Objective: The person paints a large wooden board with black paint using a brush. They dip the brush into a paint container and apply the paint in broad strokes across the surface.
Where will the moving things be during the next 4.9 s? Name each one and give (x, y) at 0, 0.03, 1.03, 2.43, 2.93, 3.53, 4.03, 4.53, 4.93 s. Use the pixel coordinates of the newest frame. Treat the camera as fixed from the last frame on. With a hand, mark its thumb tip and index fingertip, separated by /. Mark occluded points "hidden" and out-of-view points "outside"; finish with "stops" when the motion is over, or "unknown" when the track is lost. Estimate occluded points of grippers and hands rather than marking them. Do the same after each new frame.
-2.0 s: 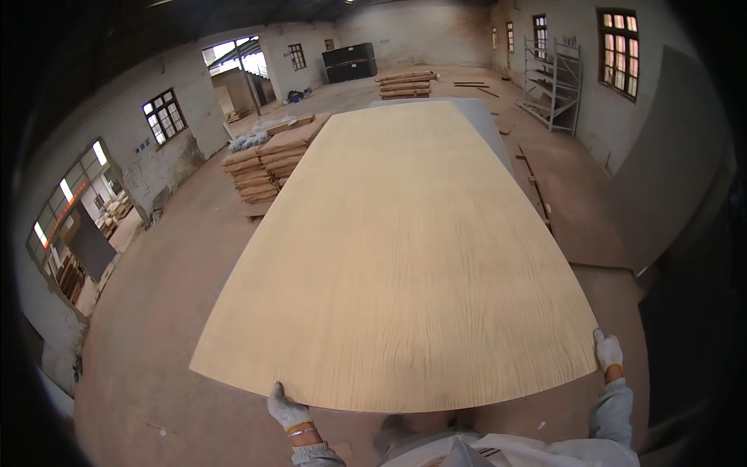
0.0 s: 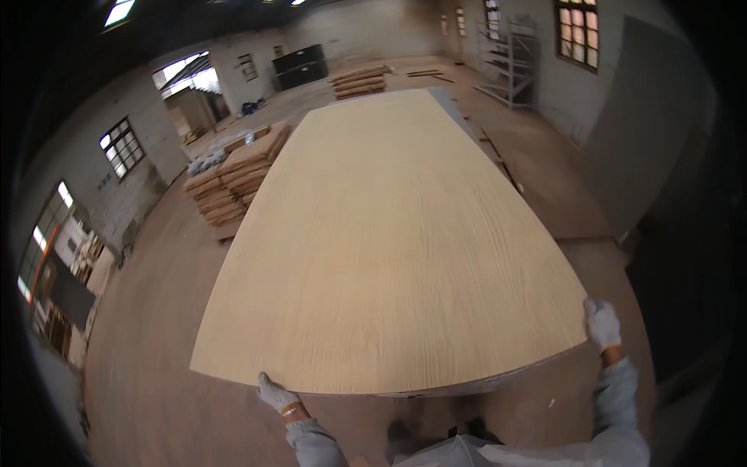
large light wooden board: (385, 219) (387, 218) (404, 210) (396, 234) (425, 230) (428, 228) (427, 250) (374, 156) (374, 156)
left hand: (256, 369)/(257, 364) (255, 368)/(257, 363) (273, 351)/(275, 346) (277, 365)/(261, 361) (369, 350)/(355, 360) (358, 344)/(337, 364) (366, 353)/(344, 362) (496, 354)/(475, 369) (480, 331)/(473, 341)
right hand: (590, 310)/(592, 317) (595, 305)/(596, 311) (591, 323)/(591, 328) (566, 340)/(568, 333) (555, 342)/(554, 334) (544, 342)/(550, 328) (563, 332)/(558, 322) (589, 279)/(583, 280) (569, 245)/(564, 245)

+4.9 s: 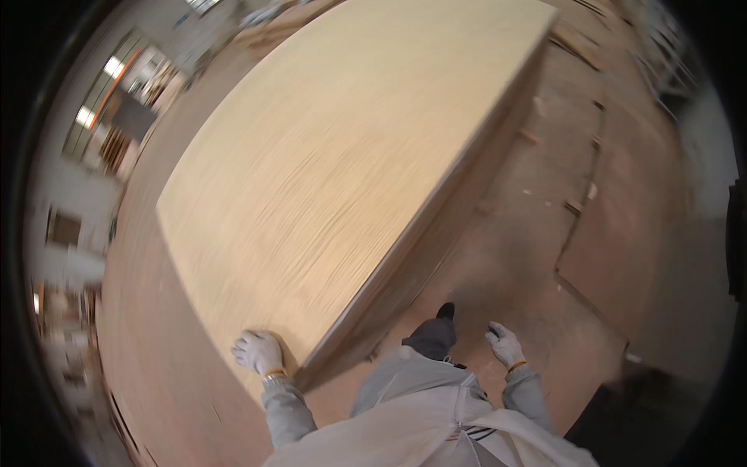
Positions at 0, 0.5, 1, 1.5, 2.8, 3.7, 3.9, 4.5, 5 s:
black paint bucket with orange label: hidden hidden hidden (508, 40) (508, 40) (508, 40) (508, 40) (501, 40) (503, 18)
wide black paintbrush: hidden hidden hidden hidden hidden (510, 57) (510, 57) (510, 55) (514, 34)
left hand: (260, 331)/(252, 331) (449, 122)/(434, 102) (433, 81)/(410, 80) (527, 31)/(514, 28) (551, 31)/(549, 36) (532, 76)/(531, 77) (518, 66)/(519, 70) (515, 58)/(513, 63) (517, 37)/(515, 42)
right hand: (489, 333)/(492, 322) (568, 291)/(566, 294) (603, 156)/(603, 159) (620, 125)/(620, 128) (614, 73)/(613, 75) (630, 56)/(632, 61) (620, 45)/(622, 50) (590, 33)/(591, 37) (531, 16)/(527, 16)

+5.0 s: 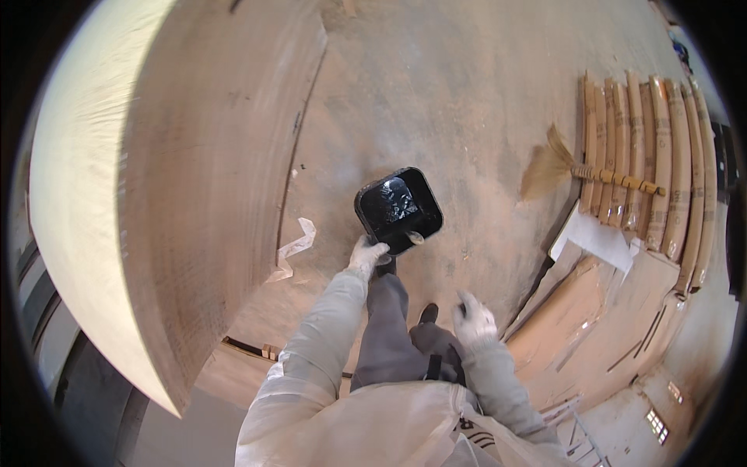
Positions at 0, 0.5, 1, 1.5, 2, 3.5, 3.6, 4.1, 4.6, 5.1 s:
black paint bucket with orange label: (398, 211) (382, 156) hidden hidden hidden hidden hidden hidden hidden hidden
wide black paintbrush: (413, 237) hidden hidden hidden hidden hidden hidden hidden hidden (146, 61)
left hand: (387, 244)/(380, 236) (386, 229)/(370, 207) (287, 29)/(284, 29) unknown
right hand: (458, 307)/(465, 292) (418, 189)/(422, 175) outside unknown

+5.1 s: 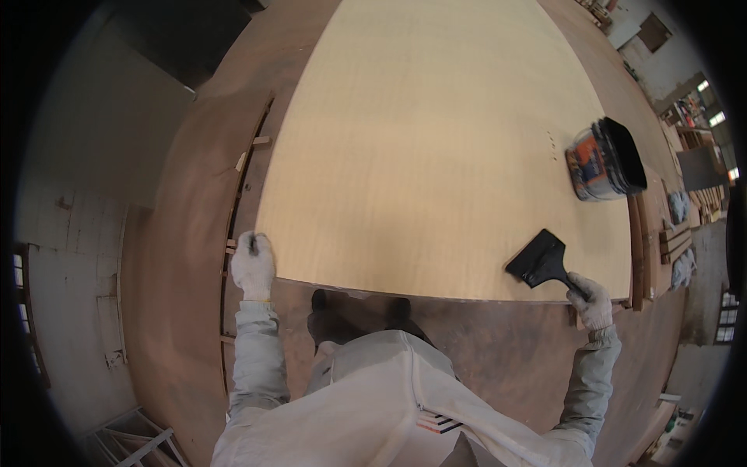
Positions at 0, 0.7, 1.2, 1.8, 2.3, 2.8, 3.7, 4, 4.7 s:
wide black paintbrush: (545, 264) (372, 66) (364, 167) (351, 76) (329, 153) (345, 169) (419, 228) (398, 205) (487, 243)
left hand: (260, 236)/(254, 234) (287, 251)/(277, 235) (292, 259)/(280, 239) (289, 252)/(281, 234) (291, 274)/(277, 250) (286, 374)/(282, 372) (268, 346)/(270, 346) (272, 341)/(274, 341) (274, 351)/(277, 357)
right hand: (570, 294)/(572, 274) (389, 73)/(395, 71) (394, 179)/(385, 164) (374, 82)/(367, 75) (362, 155)/(355, 148) (367, 174)/(360, 165) (451, 250)/(442, 232) (425, 225)/(423, 209) (488, 266)/(491, 259)

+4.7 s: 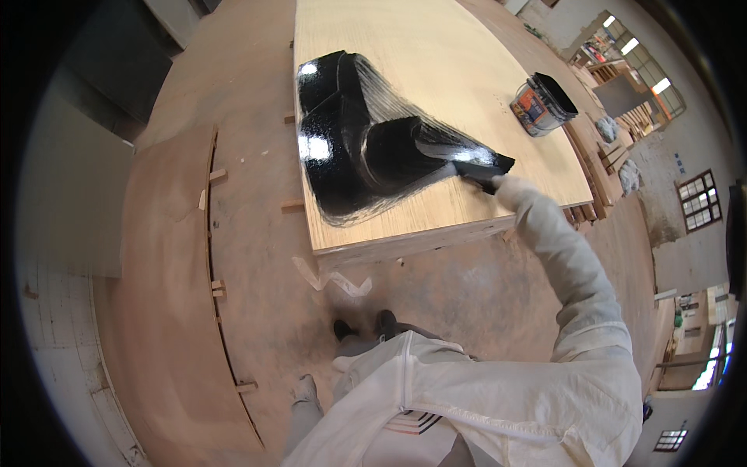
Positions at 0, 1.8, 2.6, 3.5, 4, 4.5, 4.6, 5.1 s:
wide black paintbrush: (479, 174) (408, 82) (393, 65) (425, 124) (422, 118) (466, 141) (492, 136) (472, 121)
left hand: (306, 373)/(311, 377) (281, 244)/(288, 237) (284, 246)/(289, 240) (278, 249)/(284, 243) (280, 251)/(283, 246) (278, 245)/(283, 239) (281, 241)/(286, 235) (280, 238)/(285, 232)
right hand: (488, 189)/(485, 187) (433, 84)/(422, 83) (401, 75)/(392, 74) (450, 123)/(439, 120) (447, 121)/(434, 112) (491, 146)/(478, 140) (507, 146)/(495, 139) (488, 134)/(486, 131)

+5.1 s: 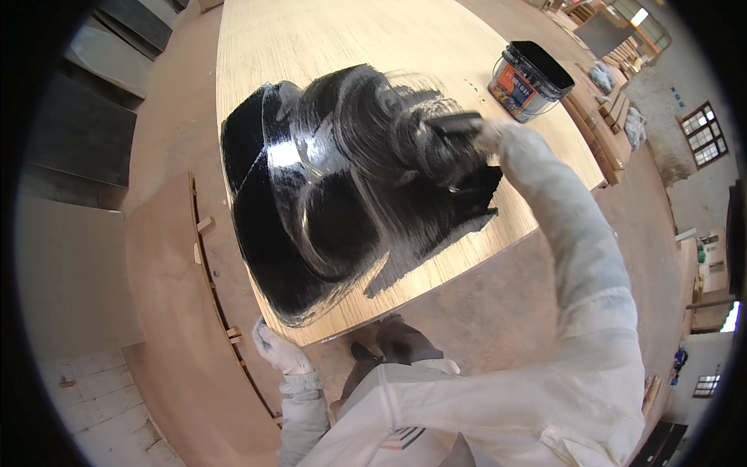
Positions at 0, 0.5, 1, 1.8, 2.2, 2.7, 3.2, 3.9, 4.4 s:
wide black paintbrush: (458, 125) (445, 132) (444, 108) (371, 85) (347, 74) (310, 77) (343, 70) (371, 63) (401, 83)
left hand: (262, 324)/(268, 313) (261, 341)/(263, 330) (260, 339)/(262, 330) (262, 344)/(263, 336) (265, 343)/(264, 334) stops
right hand: (480, 140)/(477, 134) (470, 135)/(459, 127) (471, 116)/(462, 108) (403, 79)/(395, 78) (366, 83)/(360, 80) (333, 81)/(324, 79) (359, 80)/(348, 82) (386, 66)/(381, 65) (423, 76)/(415, 77)

